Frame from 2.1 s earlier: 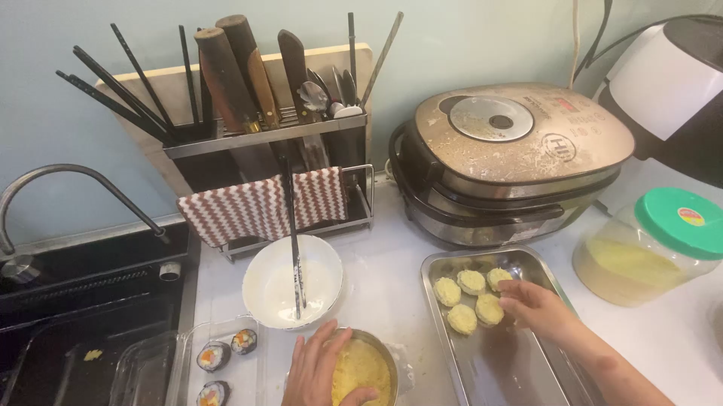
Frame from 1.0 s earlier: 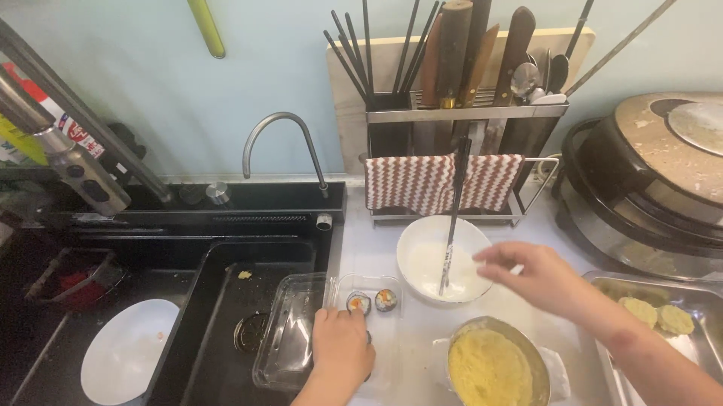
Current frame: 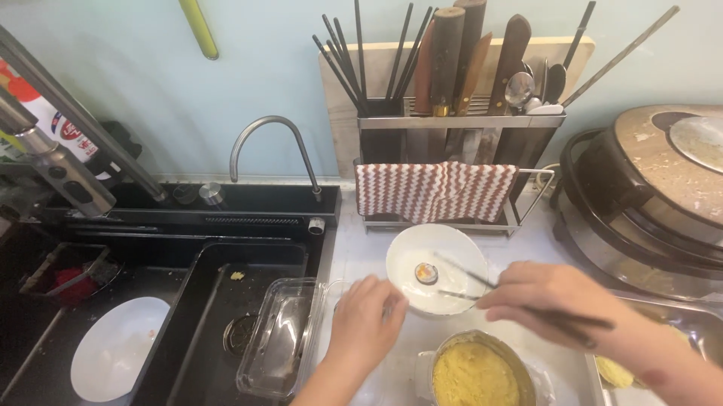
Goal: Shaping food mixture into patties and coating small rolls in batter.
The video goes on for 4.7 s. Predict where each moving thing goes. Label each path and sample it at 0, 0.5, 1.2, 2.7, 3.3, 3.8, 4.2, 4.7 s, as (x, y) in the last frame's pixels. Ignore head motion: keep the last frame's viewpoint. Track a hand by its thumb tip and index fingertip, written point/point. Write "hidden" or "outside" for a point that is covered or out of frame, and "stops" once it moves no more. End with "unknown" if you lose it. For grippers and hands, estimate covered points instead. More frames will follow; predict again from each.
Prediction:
pair of black chopsticks: (522, 303) (525, 272) (488, 322) (532, 276) (562, 340) (511, 216) (447, 200) (443, 233)
small metal pot of yellow crumbs: (482, 374) (482, 374) (482, 380) (447, 374) (424, 308) (421, 328) (383, 291) (456, 351)
small sushi roll: (426, 273) (421, 272) (426, 269) (430, 260) (416, 302) (412, 320) (387, 294) hidden
left hand: (403, 304)/(396, 302) (433, 371)/(412, 346) (441, 374)/(426, 356) (404, 370)/(394, 355) (378, 308)/(368, 293) (377, 319)/(367, 306) (354, 297)/(341, 286) (402, 320)/(394, 305)
right hand: (493, 317)/(486, 305) (516, 259)/(496, 264) (467, 342)/(456, 316) (554, 252)/(527, 267) (546, 332)/(539, 323) (547, 148)/(512, 203) (432, 211)/(459, 234) (478, 261)/(466, 255)

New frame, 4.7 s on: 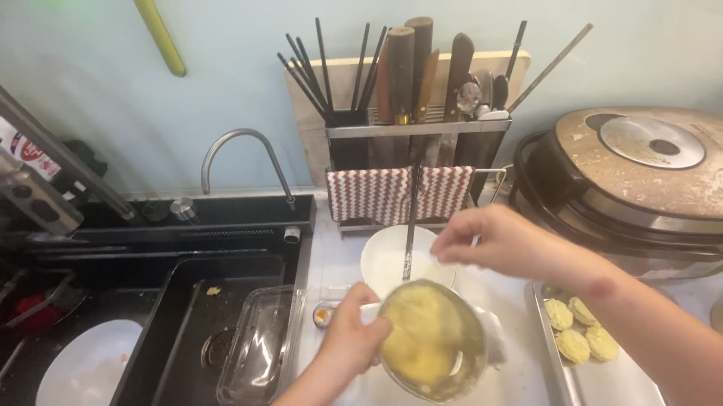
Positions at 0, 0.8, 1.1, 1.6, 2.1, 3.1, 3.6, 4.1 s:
small metal pot of yellow crumbs: (430, 339) (457, 378) (450, 376) stops
left hand: (380, 315)/(371, 301) (419, 362)/(408, 350) (414, 359)/(403, 352) stops
right hand: (443, 253)/(434, 248) (467, 384)/(435, 361) outside/(439, 369) (440, 386)/(429, 344) (446, 403)/(428, 352) (446, 368)/(434, 339) (443, 402)/(421, 347) (444, 379)/(431, 341)

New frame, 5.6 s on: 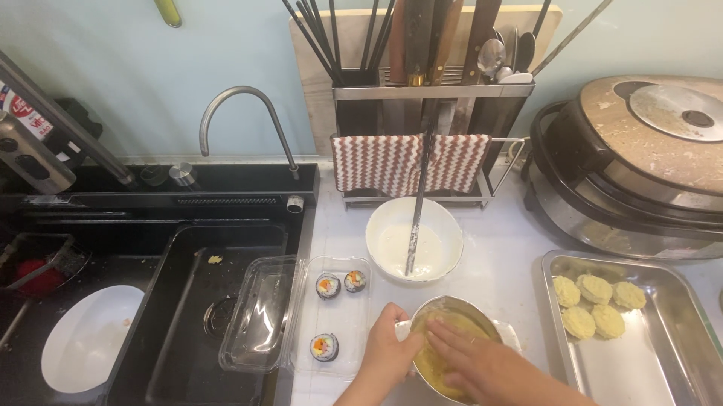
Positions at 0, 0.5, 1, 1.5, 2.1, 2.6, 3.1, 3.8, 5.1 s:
pair of black chopsticks: (420, 200) (420, 200) (420, 200) (420, 200) (420, 200) (420, 200) (420, 200) (423, 199) (463, 273)
small sushi roll: hidden hidden (464, 325) (483, 336) (657, 331) (639, 324) (646, 327) stops
small sushi roll: (328, 285) (328, 285) (328, 285) (328, 285) (328, 285) (328, 285) (328, 285) (330, 287) (391, 243)
left hand: (418, 335)/(407, 325) (419, 335)/(406, 326) (436, 361)/(417, 303) (474, 367)/(471, 310) (514, 369)/(493, 301) (506, 360)/(490, 304) (416, 309)/(407, 300) (332, 299)/(329, 279) (400, 336)/(391, 310)
right hand: (451, 371)/(429, 328) (443, 361)/(427, 317) (478, 305)/(449, 312) (475, 332)/(446, 325) (641, 331)/(633, 308) (640, 332)/(635, 305) (489, 349)/(473, 321) (415, 192)/(426, 193) (437, 292)/(433, 272)

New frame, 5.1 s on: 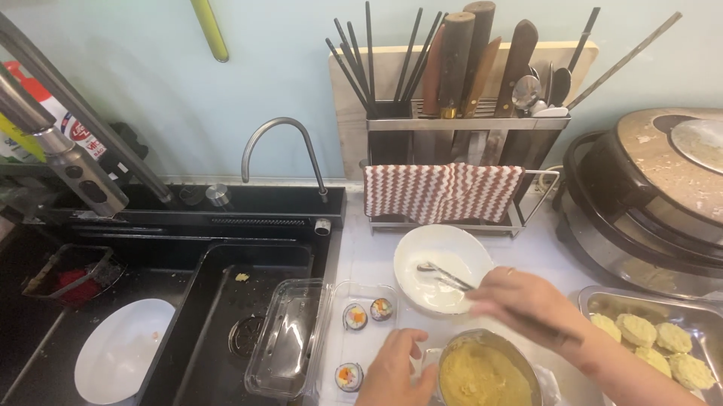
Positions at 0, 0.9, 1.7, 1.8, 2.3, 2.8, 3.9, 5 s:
pair of black chopsticks: (503, 306) (507, 307) (558, 260) (558, 264) (544, 287) (563, 208) (449, 224) (449, 224)
small metal pot of yellow crumbs: (488, 376) (478, 375) (421, 349) (421, 346) (431, 313) (417, 315) (494, 381) (488, 385)
small sushi roll: (426, 270) (428, 268) (452, 250) (454, 263) (430, 277) (422, 306) (496, 385) hidden
left hand: (433, 366)/(423, 338) (429, 372)/(419, 355) (375, 345)/(368, 329) (377, 342)/(370, 324) (385, 309)/(381, 298) (383, 319)/(373, 308) (447, 357)/(444, 338) (447, 366)/(437, 360)
right hand: (474, 323)/(469, 301) (478, 330)/(469, 306) (587, 234)/(555, 252) (582, 239)/(553, 259) (584, 257)/(564, 276) (592, 156)/(549, 196) (496, 380)/(461, 354) (480, 399)/(470, 355)

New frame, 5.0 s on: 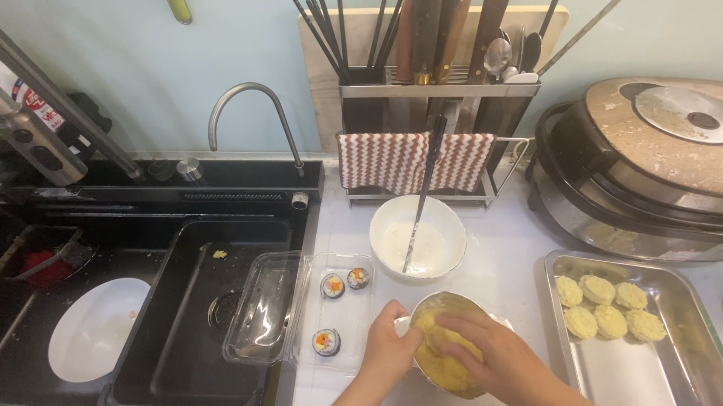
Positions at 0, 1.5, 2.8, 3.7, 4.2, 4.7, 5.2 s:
right hand: (448, 356)/(440, 317) (451, 351)/(439, 315) (441, 354)/(427, 325) (448, 354)/(441, 337) (442, 348)/(426, 313) (447, 367)/(428, 320) (437, 339)/(427, 310)

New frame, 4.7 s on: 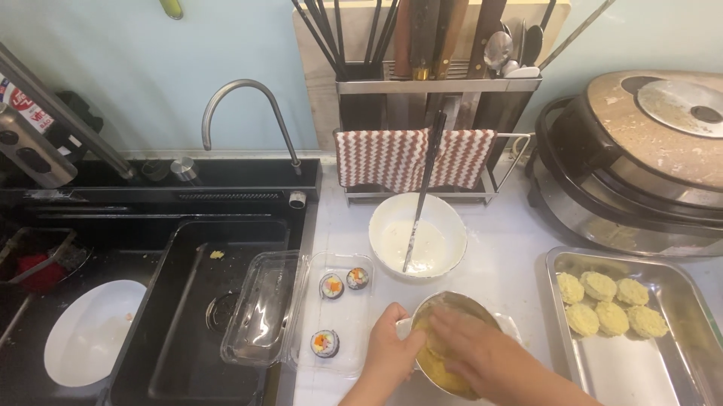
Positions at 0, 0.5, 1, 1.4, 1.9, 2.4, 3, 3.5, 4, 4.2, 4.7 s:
pair of black chopsticks: (423, 192) (423, 192) (423, 192) (423, 192) (423, 192) (423, 192) (423, 192) (423, 192) (423, 192) (424, 193) (483, 206)
small sushi roll: hidden (444, 329) (449, 330) (454, 330) (467, 334) (571, 310) (605, 348) (605, 348) hidden hidden hidden
small sushi roll: (331, 286) (331, 286) (331, 286) (331, 286) (331, 286) (331, 286) (331, 286) (331, 286) (346, 271) (352, 264) (371, 244)
left hand: (423, 328)/(410, 325) (423, 334)/(412, 324) (420, 336)/(410, 324) (428, 348)/(409, 299) (480, 368)/(452, 302) (484, 353)/(454, 289) (513, 351)/(485, 294) (389, 305)/(389, 275) (351, 293)/(327, 273) (343, 295)/(333, 276) (361, 260)/(377, 229)
right hand: (451, 368)/(431, 320) (440, 340)/(430, 310) (454, 371)/(432, 351) (464, 311)/(443, 312) (462, 326)/(444, 313) (581, 306)/(556, 290) (616, 354)/(600, 334) (505, 334)/(499, 317) (450, 227)/(450, 212) (418, 196)/(430, 191) (458, 194)/(458, 221)

